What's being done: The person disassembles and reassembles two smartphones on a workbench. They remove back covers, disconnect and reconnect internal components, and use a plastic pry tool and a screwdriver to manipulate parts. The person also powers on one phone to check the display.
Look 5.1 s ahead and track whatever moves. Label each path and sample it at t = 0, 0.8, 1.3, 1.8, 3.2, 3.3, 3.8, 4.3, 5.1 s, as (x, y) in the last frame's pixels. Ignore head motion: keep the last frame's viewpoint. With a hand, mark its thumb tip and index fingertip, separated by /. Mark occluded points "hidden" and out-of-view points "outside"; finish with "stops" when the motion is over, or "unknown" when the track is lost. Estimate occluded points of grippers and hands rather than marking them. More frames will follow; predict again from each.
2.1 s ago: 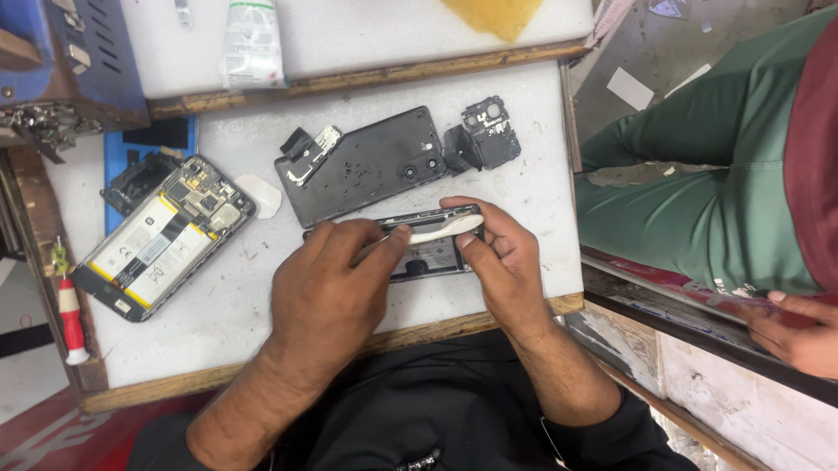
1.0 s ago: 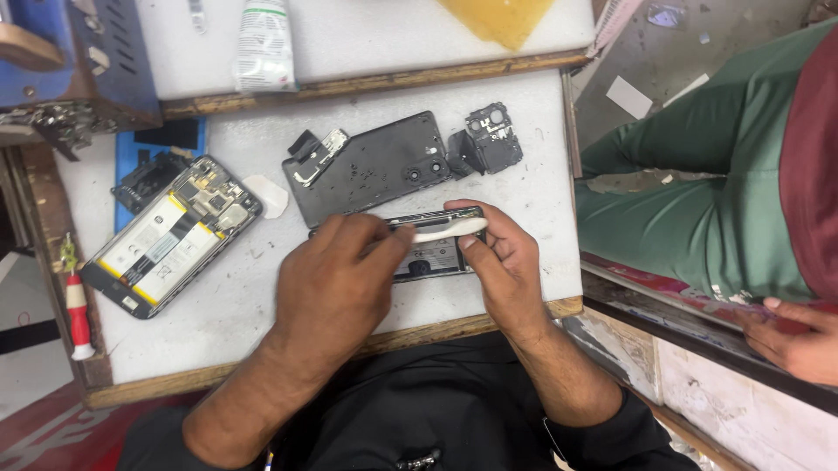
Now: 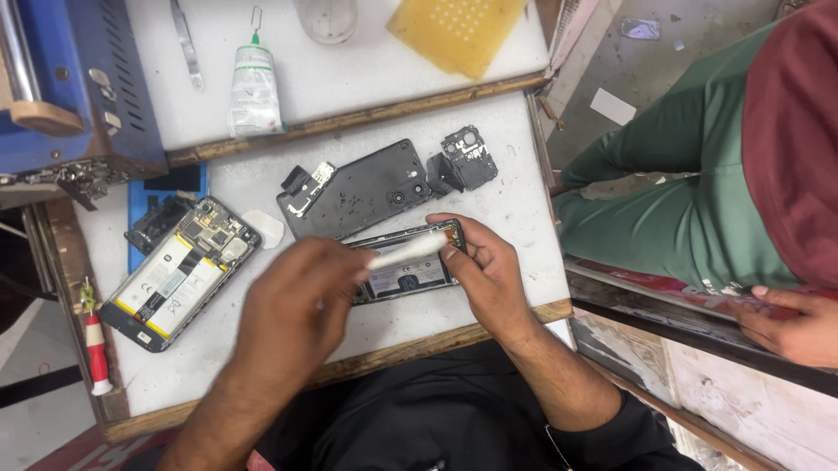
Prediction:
white plastic brush tool: (395, 256) (444, 4) stops
black Vivo smartphone: (390, 264) (395, 252) (335, 277) (357, 272) (375, 272) (376, 274) (385, 280) (383, 282) (387, 262)
left hand: (356, 268)/(363, 247) (323, 309)/(285, 263) (328, 316)/(338, 289) (350, 325)/(354, 295) (346, 307)/(360, 276) (348, 305)/(360, 275) (353, 312)/(360, 278) (353, 314)/(360, 280) (419, 306)/(385, 249)
right hand: (446, 252)/(431, 218) (467, 253)/(470, 221) (430, 306)/(401, 277) (429, 337)/(402, 315) (412, 260)/(391, 243) (415, 262)/(394, 247) (414, 267)/(396, 250) (415, 268)/(397, 249) (433, 262)/(410, 252)

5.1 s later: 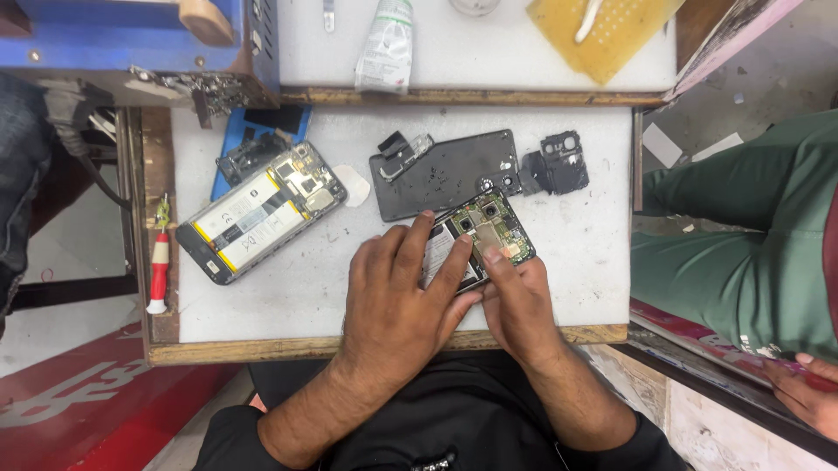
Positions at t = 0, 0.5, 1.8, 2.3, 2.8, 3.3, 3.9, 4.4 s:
black Vivo smartphone: (456, 249) (403, 220) (396, 211) (398, 203) (409, 211) (413, 223) (402, 210) (413, 215)
left hand: (479, 299)/(468, 236) (360, 221)/(424, 191) (342, 199)/(421, 192) (349, 190)/(424, 185) (358, 194)/(432, 196) (364, 205)/(444, 208) (352, 187)/(430, 184) (342, 189)/(430, 188)
right hand: (499, 258)/(474, 244) (573, 240)/(518, 204) (492, 252)/(480, 241) (481, 248)/(470, 237) (475, 254)/(467, 243) (475, 255)/(467, 245) (471, 257)/(461, 246) (389, 318)/(375, 261)

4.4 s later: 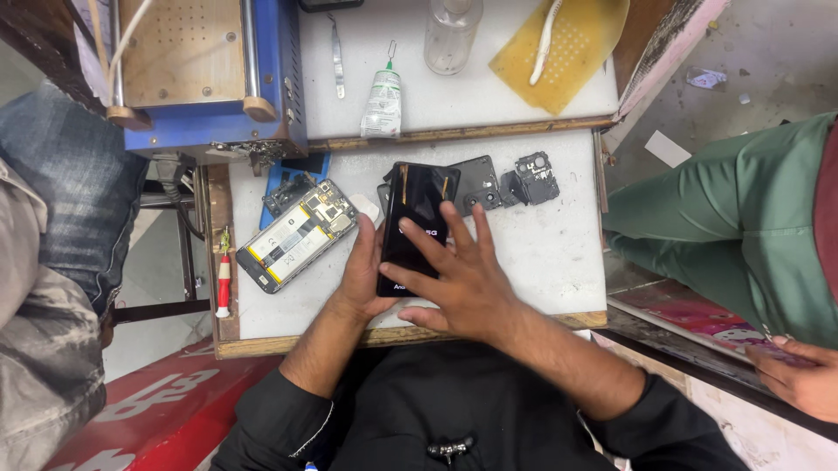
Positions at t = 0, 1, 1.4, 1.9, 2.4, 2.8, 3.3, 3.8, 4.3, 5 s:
black Vivo smartphone: (416, 230) (440, 233) (439, 231) (440, 240) (434, 248) (432, 250) (431, 252) (429, 243) (416, 247) (431, 244)
left hand: (357, 213)/(430, 207) (419, 251)/(457, 237) (419, 256)/(456, 243) (420, 259)/(457, 251) (374, 250)/(452, 242) (371, 239)/(449, 231) (374, 236)/(453, 231) (379, 228)/(450, 220) (382, 239)/(427, 224) (418, 244)/(434, 224)
right hand: (402, 316)/(386, 269) (449, 191)/(443, 182) (451, 190)/(441, 195) (450, 203)/(446, 207) (404, 293)/(436, 182) (404, 300)/(414, 209) (403, 305)/(409, 209) (490, 243)/(508, 192) (457, 323)/(455, 315) (467, 307)/(453, 294)

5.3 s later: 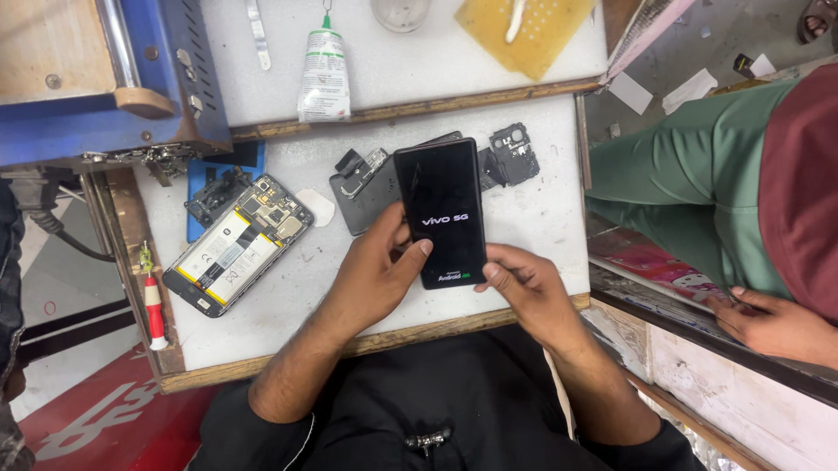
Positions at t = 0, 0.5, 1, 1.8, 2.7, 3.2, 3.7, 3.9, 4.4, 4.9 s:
black Vivo smartphone: (443, 215) (484, 138) stops
opened phone with yellow-edged battery: (238, 245) (238, 245) (238, 245) (258, 254) (370, 266) stops
left hand: (428, 242)/(429, 212) (463, 164)/(456, 143) (447, 168)/(429, 141) (281, 297)/(244, 237) (365, 313)/(362, 257) (383, 290)/(400, 258) (394, 287)/(404, 255) (397, 292)/(404, 255) (281, 257)/(258, 231) (209, 213)/(189, 178)
right hand: (485, 268)/(468, 251) (504, 198)/(510, 180) (507, 195)/(514, 172) (447, 283)/(440, 287) (454, 297)/(426, 274) (488, 281)/(468, 275) (453, 291)/(431, 270) (440, 293)/(429, 269) (440, 279)/(428, 249) (439, 282)/(429, 256)

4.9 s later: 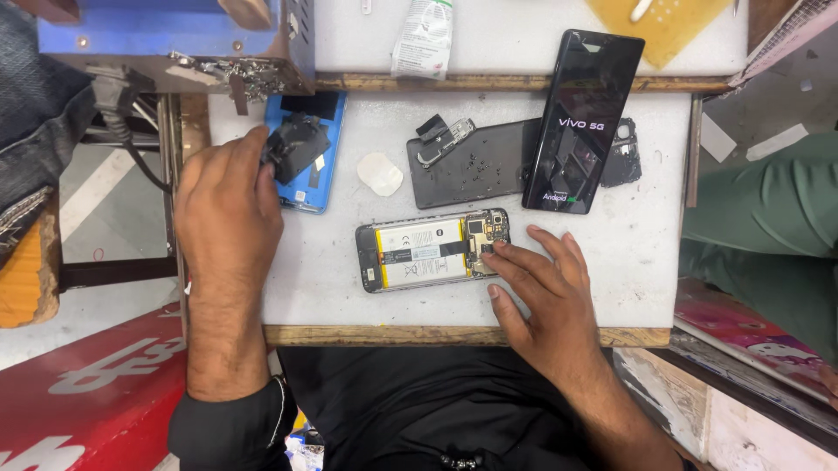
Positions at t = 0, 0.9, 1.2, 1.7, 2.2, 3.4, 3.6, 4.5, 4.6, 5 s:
black plastic motherboard cover: (296, 148) (300, 163) (282, 165) (285, 160) (288, 156) (403, 259) (397, 253) (482, 245) stops
left hand: (271, 170)/(261, 129) (303, 183)/(287, 138) (273, 171)/(262, 149) (284, 167)/(279, 159) (273, 166)/(247, 130) (386, 305)/(404, 241) (355, 287)/(406, 232) (474, 292)/(480, 247) stops
right hand: (494, 290)/(488, 258) (495, 297)/(488, 264) (492, 296)/(487, 265) (497, 292)/(487, 266) (512, 279)/(492, 264) (538, 280)/(519, 262) (553, 272)/(543, 253) (531, 273)/(521, 258) (531, 274)/(521, 259) (495, 281)/(500, 253)

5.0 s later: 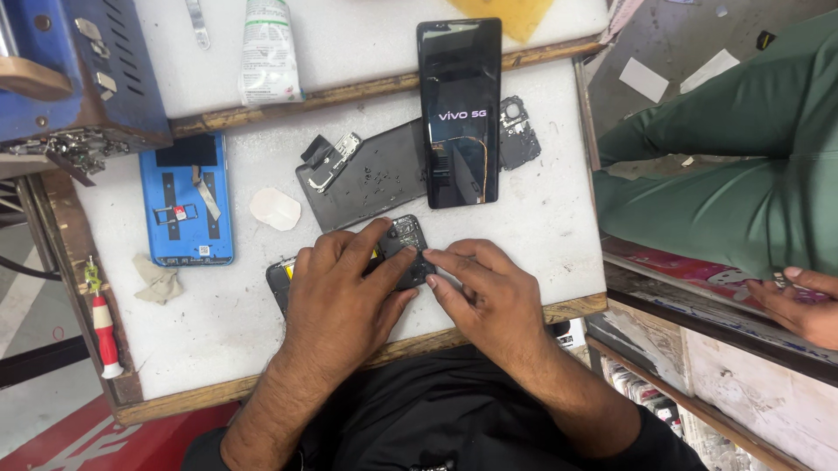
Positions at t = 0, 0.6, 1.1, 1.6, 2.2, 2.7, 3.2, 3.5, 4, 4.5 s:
small black and silver speaker module: (331, 161) (331, 161) (331, 161) (331, 161) (331, 161) (331, 161) (331, 161) (331, 161) (331, 161) (337, 142)
left hand: (413, 297)/(409, 253) (394, 283)/(399, 258) (385, 294)/(399, 256) (398, 314)/(406, 269) (418, 323)/(413, 279) (435, 333)/(420, 279) (187, 248)/(166, 222) (196, 209)/(185, 182) (320, 186)/(309, 165) (327, 174)/(322, 154)
right hand: (433, 282)/(429, 253) (433, 285)/(431, 256) (422, 286)/(419, 239) (424, 283)/(414, 241) (428, 285)/(422, 241) (441, 280)/(411, 247) (440, 281)/(410, 245) (442, 281)/(409, 240) (436, 280)/(410, 245) (432, 283)/(410, 251)

